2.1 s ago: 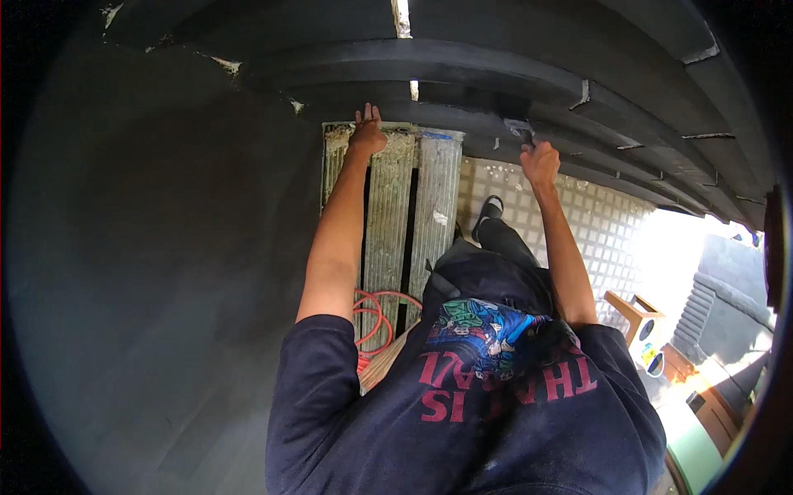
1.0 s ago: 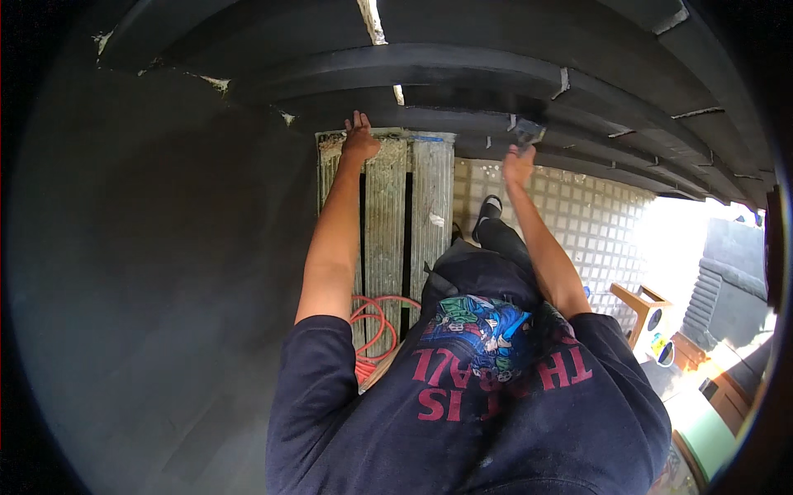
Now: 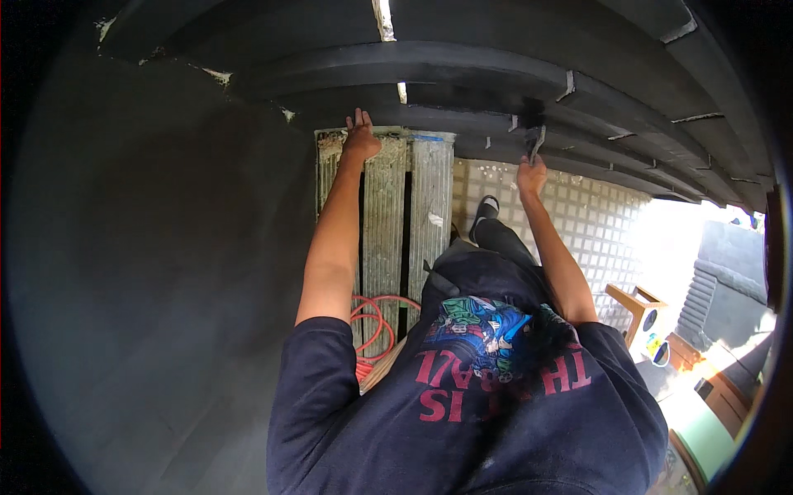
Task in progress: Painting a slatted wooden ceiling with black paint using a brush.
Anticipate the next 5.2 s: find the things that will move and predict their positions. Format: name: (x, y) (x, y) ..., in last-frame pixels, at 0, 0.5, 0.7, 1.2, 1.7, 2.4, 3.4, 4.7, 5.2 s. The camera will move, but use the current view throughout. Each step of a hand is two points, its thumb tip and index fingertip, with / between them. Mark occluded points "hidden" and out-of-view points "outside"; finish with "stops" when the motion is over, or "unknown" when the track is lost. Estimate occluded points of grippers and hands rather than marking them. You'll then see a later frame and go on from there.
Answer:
flat paintbrush with black bristles: (534, 139) (424, 121) (423, 123) (527, 132) (488, 119) (626, 151) (473, 111) (435, 106) (586, 143)
right hand: (521, 157)/(526, 153) (420, 148)/(428, 142) (429, 153)/(433, 143) (515, 155)/(523, 149) (486, 146)/(490, 139) (619, 162)/(622, 165) (489, 140)/(493, 126) (442, 135)/(444, 121) (574, 160)/(581, 157)

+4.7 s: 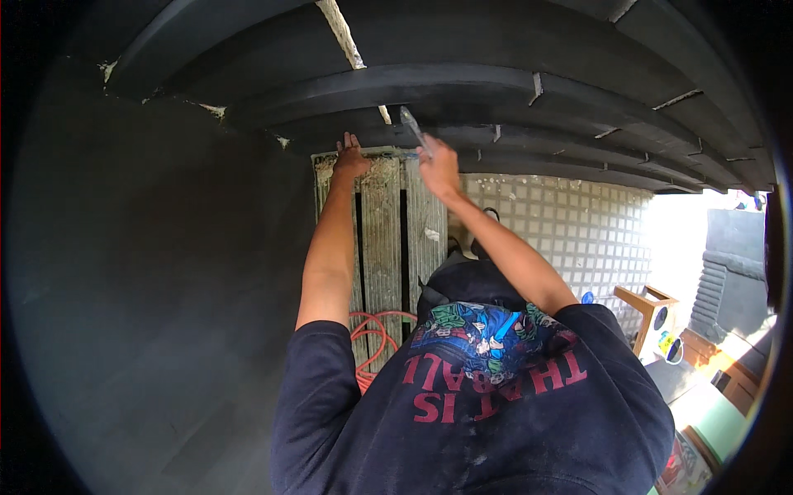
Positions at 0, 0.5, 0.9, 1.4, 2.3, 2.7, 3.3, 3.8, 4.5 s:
flat paintbrush with black bristles: (413, 125) (569, 143) (466, 135) (423, 129) (486, 131) (575, 148) (502, 132) (585, 148) (549, 139)
right hand: (422, 152)/(423, 138) (558, 162)/(565, 158) (450, 159)/(456, 151) (434, 152)/(436, 140) (496, 152)/(499, 147) (565, 164)/(568, 167) (511, 151)/(518, 150) (586, 167)/(590, 168) (540, 147)/(537, 150)

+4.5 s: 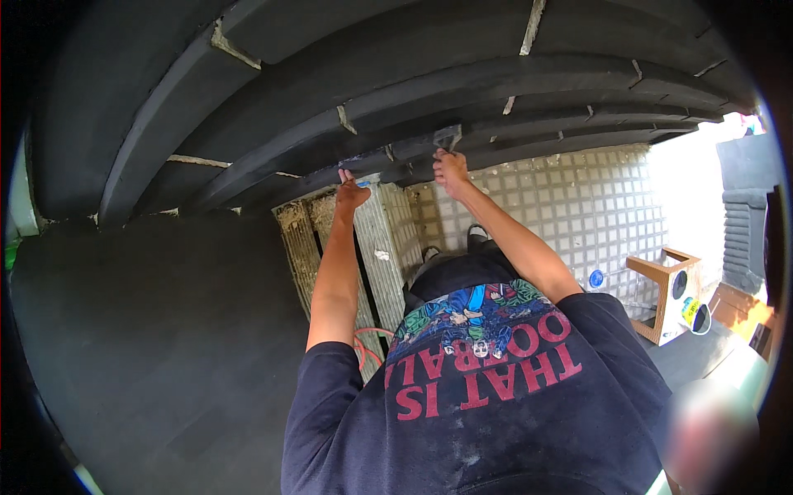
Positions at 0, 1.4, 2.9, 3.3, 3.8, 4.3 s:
flat paintbrush with black bristles: (447, 137) (497, 121) (517, 131) (511, 141) (452, 147) (487, 120)
right hand: (439, 149)/(437, 154) (500, 136)/(509, 139) (508, 149)/(515, 150) (504, 155)/(501, 165) (463, 161)/(461, 170) (477, 143)/(481, 141)

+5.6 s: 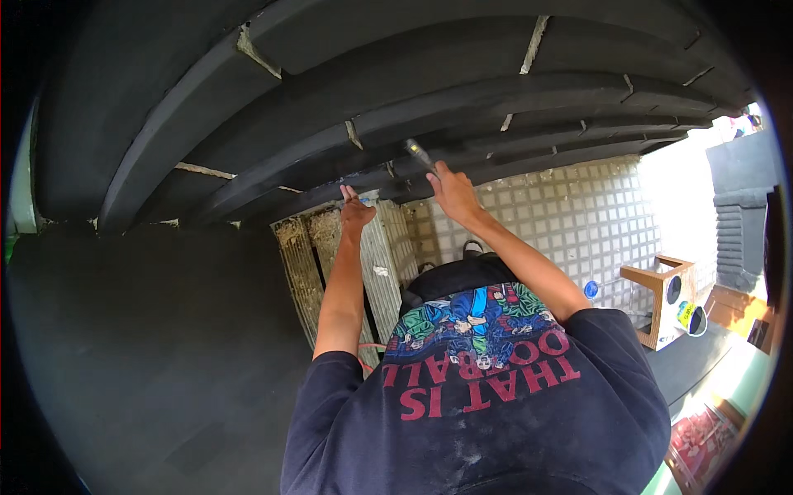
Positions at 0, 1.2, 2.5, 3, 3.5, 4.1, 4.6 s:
flat paintbrush with black bristles: (420, 155) (493, 139) (496, 150) (381, 184) (526, 149) (428, 198) (547, 318)
left hand: (371, 208)/(347, 187) (370, 207)/(348, 185) (370, 207)/(351, 185) (367, 209)/(352, 185) (372, 209)/(353, 184) (381, 224)/(365, 204) (406, 313)/(407, 316)
right hand: (437, 176)/(446, 174) (494, 157)/(501, 156) (486, 170)/(489, 169) (397, 202)/(403, 196) (510, 166)/(517, 166) (436, 215)/(439, 208) (548, 338)/(548, 342)

